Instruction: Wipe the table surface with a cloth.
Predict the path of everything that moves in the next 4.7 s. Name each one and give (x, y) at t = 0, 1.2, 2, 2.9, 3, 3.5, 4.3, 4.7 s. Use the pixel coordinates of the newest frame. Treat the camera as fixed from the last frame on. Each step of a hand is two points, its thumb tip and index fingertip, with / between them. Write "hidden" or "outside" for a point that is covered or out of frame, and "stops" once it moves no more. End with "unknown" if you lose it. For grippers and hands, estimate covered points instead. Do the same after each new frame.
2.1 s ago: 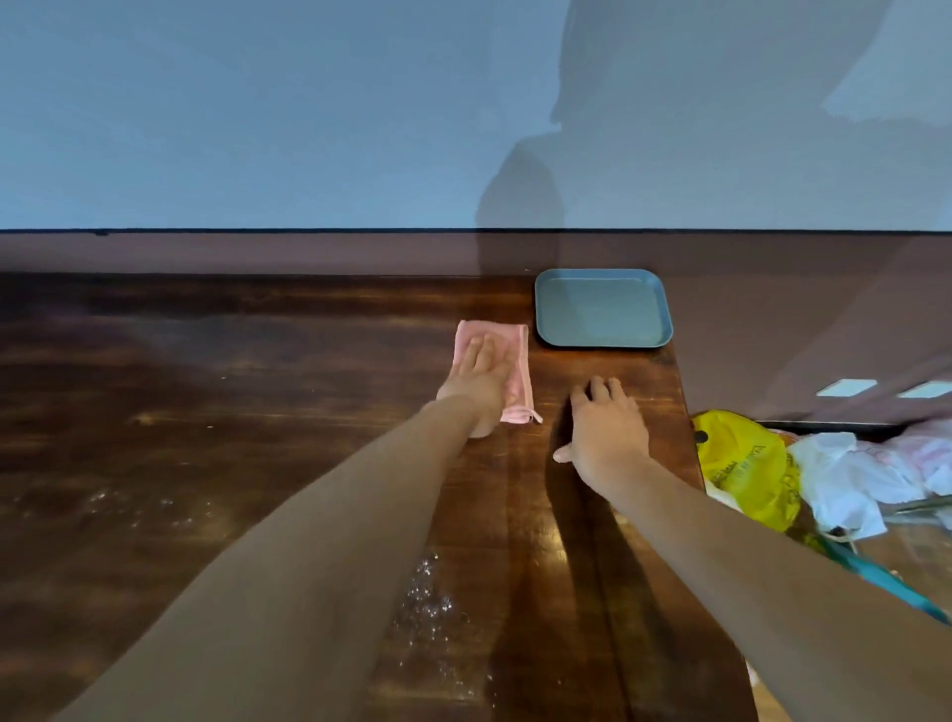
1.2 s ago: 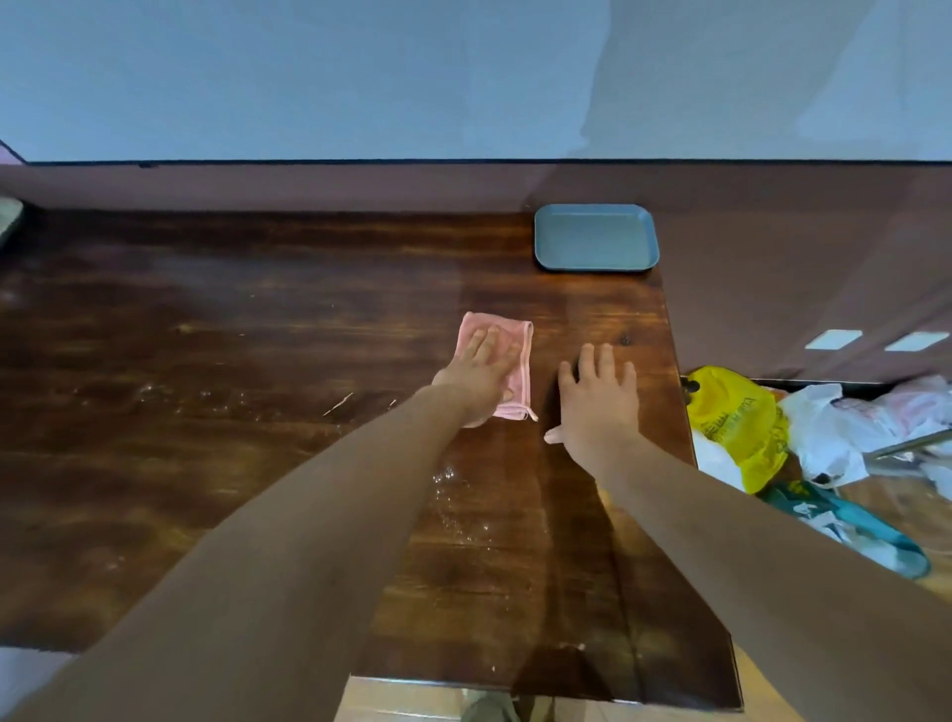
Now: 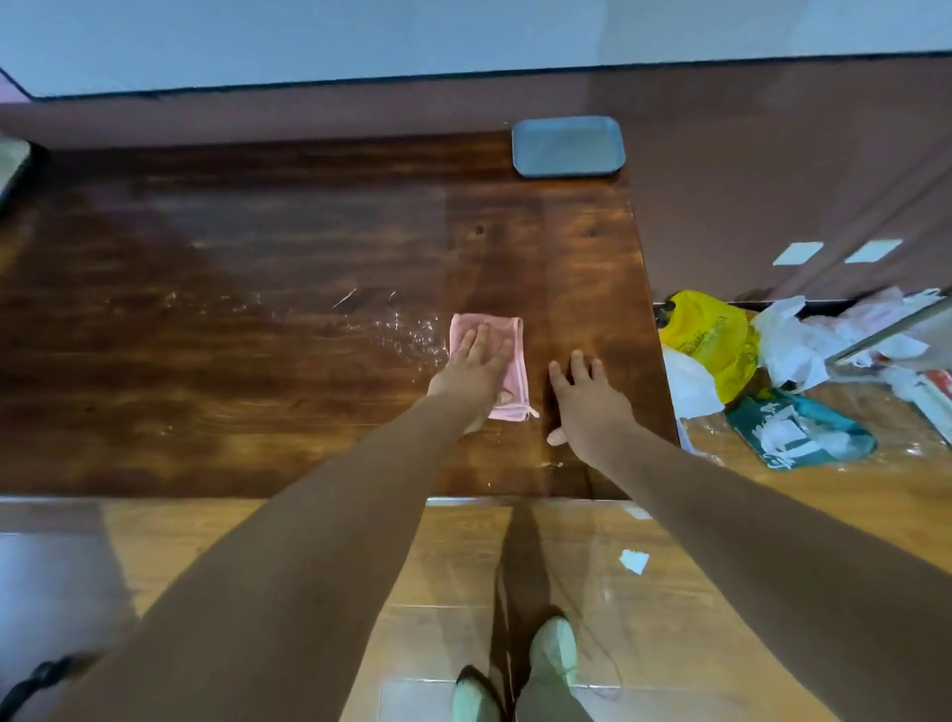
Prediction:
pink cloth: (488, 368) (491, 462) (459, 449) (458, 431) (458, 422) (458, 375) (458, 357) (460, 316)
left hand: (490, 392)/(505, 329) (506, 482)/(510, 421) (461, 474)/(474, 405) (456, 459)/(476, 387) (458, 446)/(476, 376) (466, 395)/(475, 340) (457, 382)/(475, 318) (459, 336)/(477, 283)
right hand: (548, 437)/(556, 357) (539, 434)/(557, 366) (531, 425)/(544, 379) (505, 443)/(516, 354) (503, 442)/(515, 353) (501, 442)/(513, 349) (499, 440)/(510, 347) (493, 438)/(506, 348)

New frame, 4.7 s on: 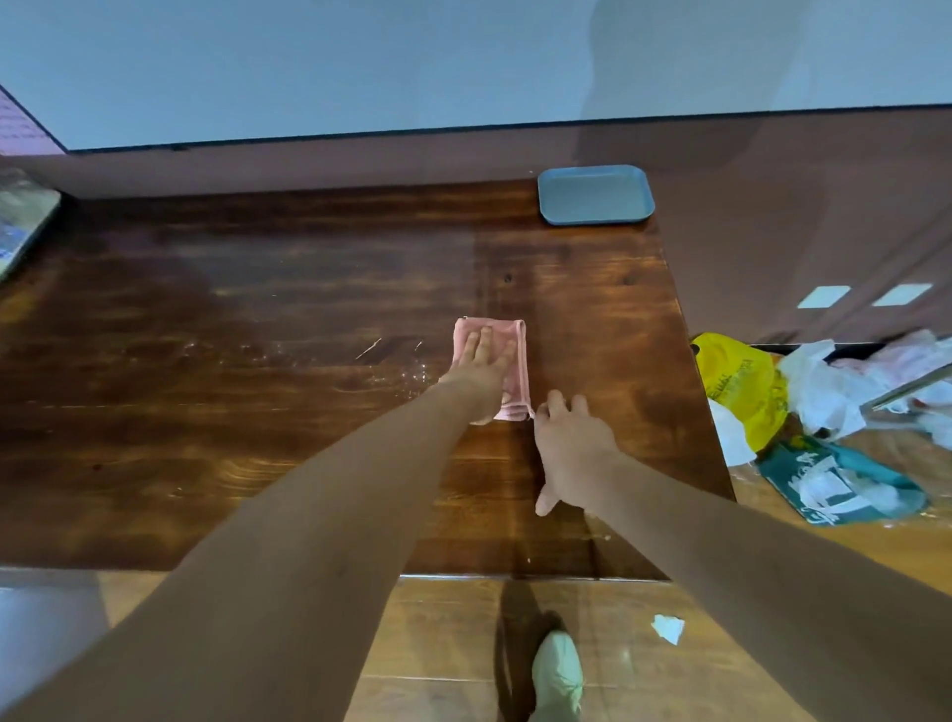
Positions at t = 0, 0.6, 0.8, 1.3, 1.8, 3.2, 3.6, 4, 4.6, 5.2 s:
pink cloth: (491, 369) (489, 372) (483, 329) (486, 336) (484, 261) (480, 207) (475, 242) (472, 203) (466, 211) (464, 274)
left hand: (490, 390)/(508, 334) (495, 395)/(503, 333) (477, 352)/(498, 289) (491, 355)/(503, 299) (472, 284)/(503, 236) (479, 218)/(492, 186) (460, 265)/(489, 214) (471, 214)/(487, 180) (474, 221)/(484, 189) (469, 292)/(481, 245)
right hand: (532, 506)/(542, 404) (540, 394)/(549, 299) (542, 397)/(539, 298) (538, 363)/(538, 279) (539, 370)/(532, 281) (523, 335)/(531, 248) (519, 329)/(529, 242) stops

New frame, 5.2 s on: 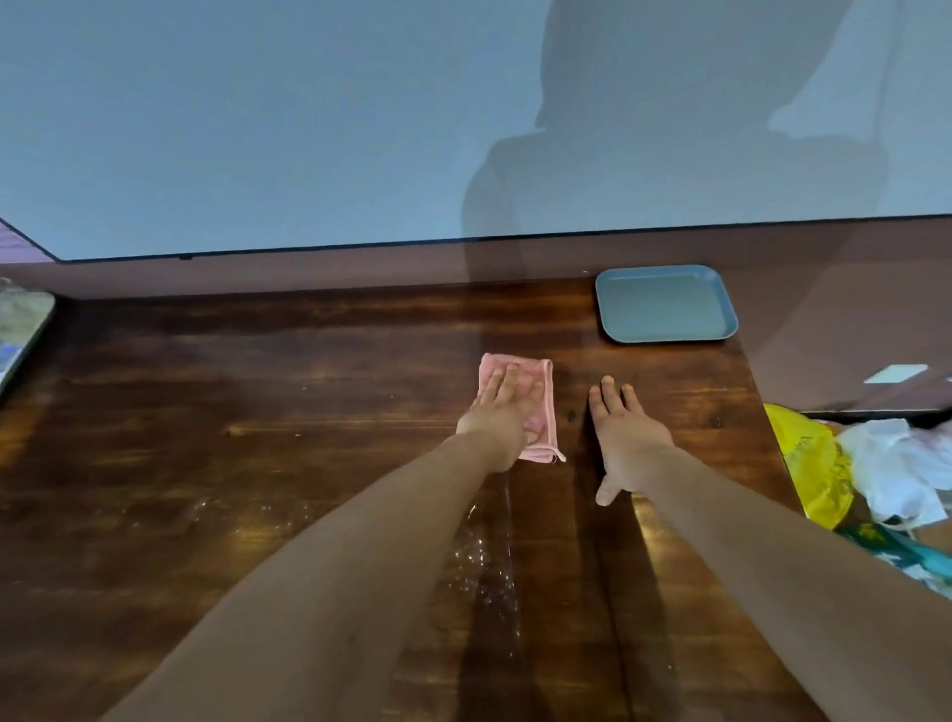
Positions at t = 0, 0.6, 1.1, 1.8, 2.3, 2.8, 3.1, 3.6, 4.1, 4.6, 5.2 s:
pink cloth: (518, 408) (524, 474) (524, 502) (529, 576) (535, 640) (544, 714) (539, 717) (524, 705) outside outside (498, 619)
left hand: (524, 430)/(537, 374) (527, 502)/(545, 438) (533, 529)/(548, 466) (541, 609)/(554, 533) (536, 663)/(548, 578) outside/(556, 692) (412, 721)/(403, 653) (426, 713)/(409, 649) (408, 671)/(399, 620) (406, 661)/(401, 622) (406, 615)/(402, 615)
right hand: (596, 497)/(597, 379) (603, 504)/(602, 421) (606, 599)/(603, 516) (612, 655)/(607, 553) (567, 673)/(560, 615) (547, 721)/(531, 660) outside/(520, 651) outside/(501, 638) outside/(486, 692) outside/(476, 667) (454, 666)/(482, 563)

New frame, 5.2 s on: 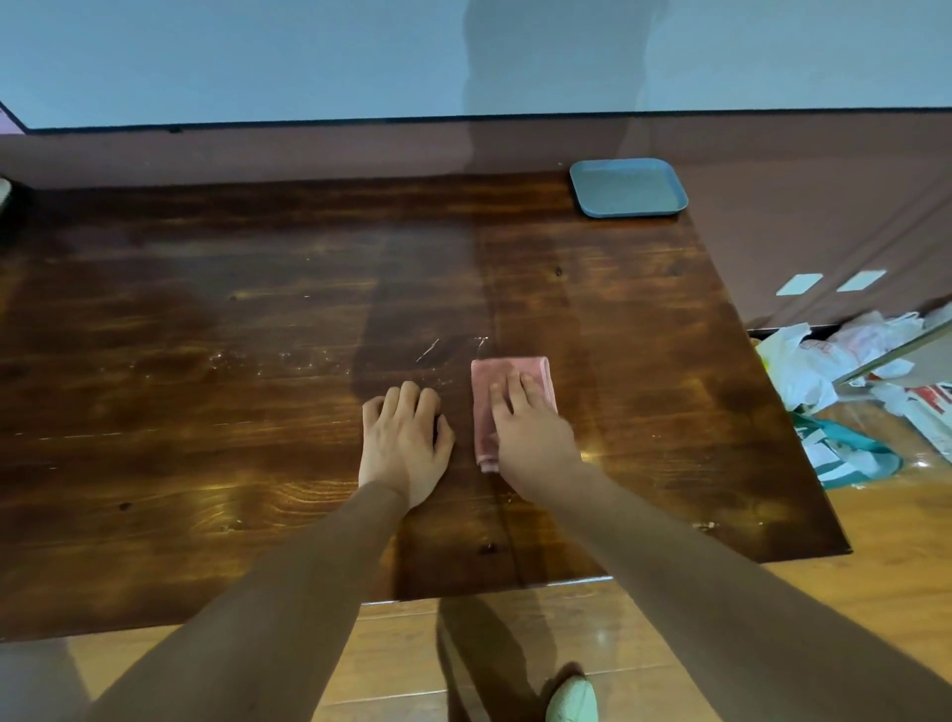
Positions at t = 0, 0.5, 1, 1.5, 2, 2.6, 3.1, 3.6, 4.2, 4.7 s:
pink cloth: (515, 414) (504, 351) (508, 354) (503, 337) (486, 275) (474, 227) (472, 215) (477, 232) (472, 228) (464, 204)
left hand: (436, 416)/(431, 420) (433, 401)/(418, 379) (447, 323)/(427, 299) (435, 287)/(431, 272) (431, 261)/(422, 258) (425, 253)/(422, 231) (424, 251)/(422, 235) (419, 250)/(417, 237) (416, 249)/(413, 241) (411, 264)/(412, 244)
right hand: (479, 455)/(498, 372) (468, 386)/(485, 313) (471, 393)/(487, 316) (479, 378)/(483, 307) (472, 299)/(469, 247) (459, 243)/(459, 197) (450, 239)/(457, 191) (459, 258)/(460, 207) (453, 260)/(455, 206) (447, 223)/(449, 184)

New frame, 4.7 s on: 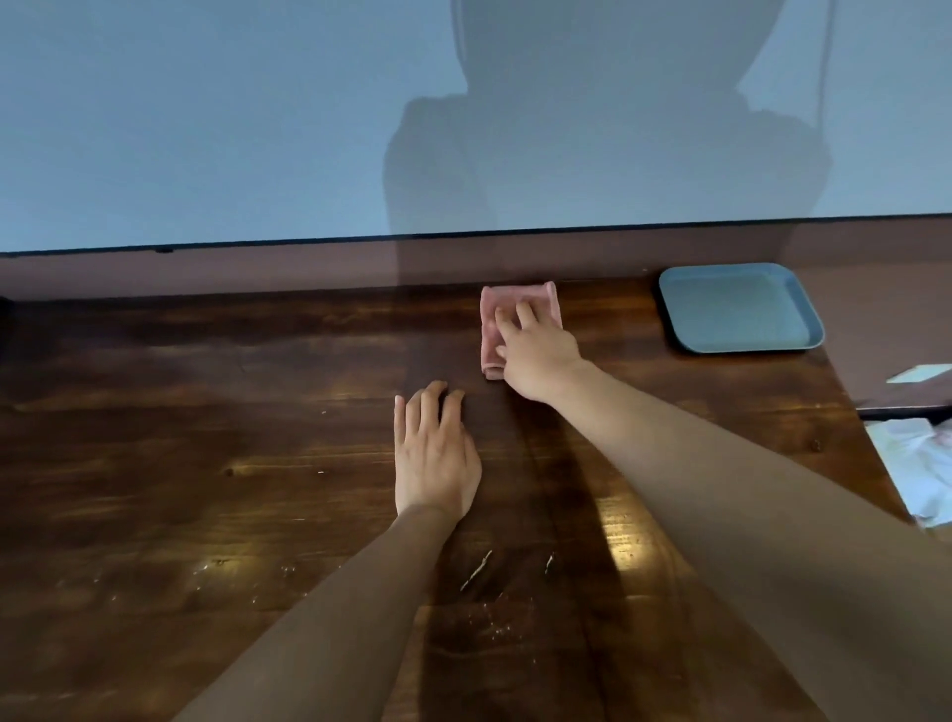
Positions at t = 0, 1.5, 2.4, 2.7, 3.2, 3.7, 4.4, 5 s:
pink cloth: (522, 330) (539, 461) (545, 504) (543, 489) (549, 539) (568, 702) outside outside
left hand: (454, 428)/(455, 394) (460, 442)/(464, 417) (472, 517)/(482, 476) (476, 544)/(485, 496) outside/(466, 694) outside/(449, 712) outside outside
right hand: (499, 357)/(502, 303) (504, 505)/(516, 419) (517, 532)/(525, 455) (520, 516)/(527, 448) (515, 570)/(525, 494) outside/(539, 644) outside outside

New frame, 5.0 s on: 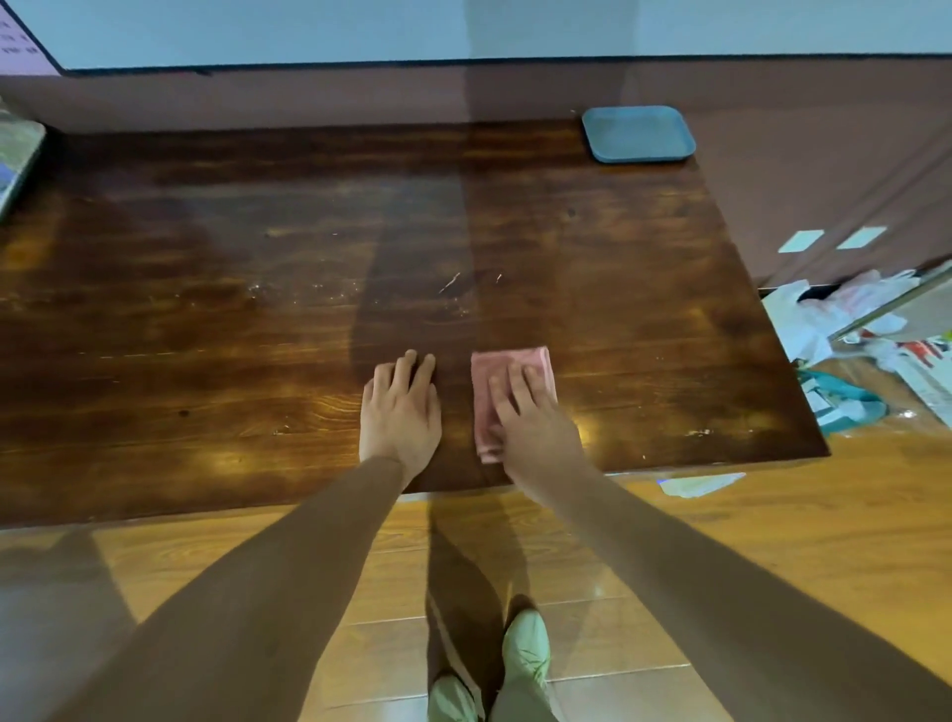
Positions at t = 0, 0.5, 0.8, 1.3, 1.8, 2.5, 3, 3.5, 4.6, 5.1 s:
pink cloth: (515, 403) (515, 359) (516, 407) (512, 433) (494, 384) (490, 362) (488, 316) (491, 337) (488, 315) (479, 250)
left hand: (426, 387)/(421, 361) (426, 390)/(421, 362) (426, 392)/(421, 363) (426, 391)/(423, 361) (422, 384)/(421, 360) (418, 370)/(417, 343) (416, 352)/(415, 335) (420, 347)/(415, 324) (415, 335)/(405, 311) (417, 287)/(419, 280)
right hand: (483, 437)/(498, 367) (491, 375)/(506, 327) (494, 433)/(505, 374) (485, 466)/(494, 401) (461, 424)/(480, 348) (460, 381)/(476, 324) (466, 333)/(473, 284) (465, 368)/(476, 305) (457, 349)/(472, 284) (453, 273)/(464, 221)

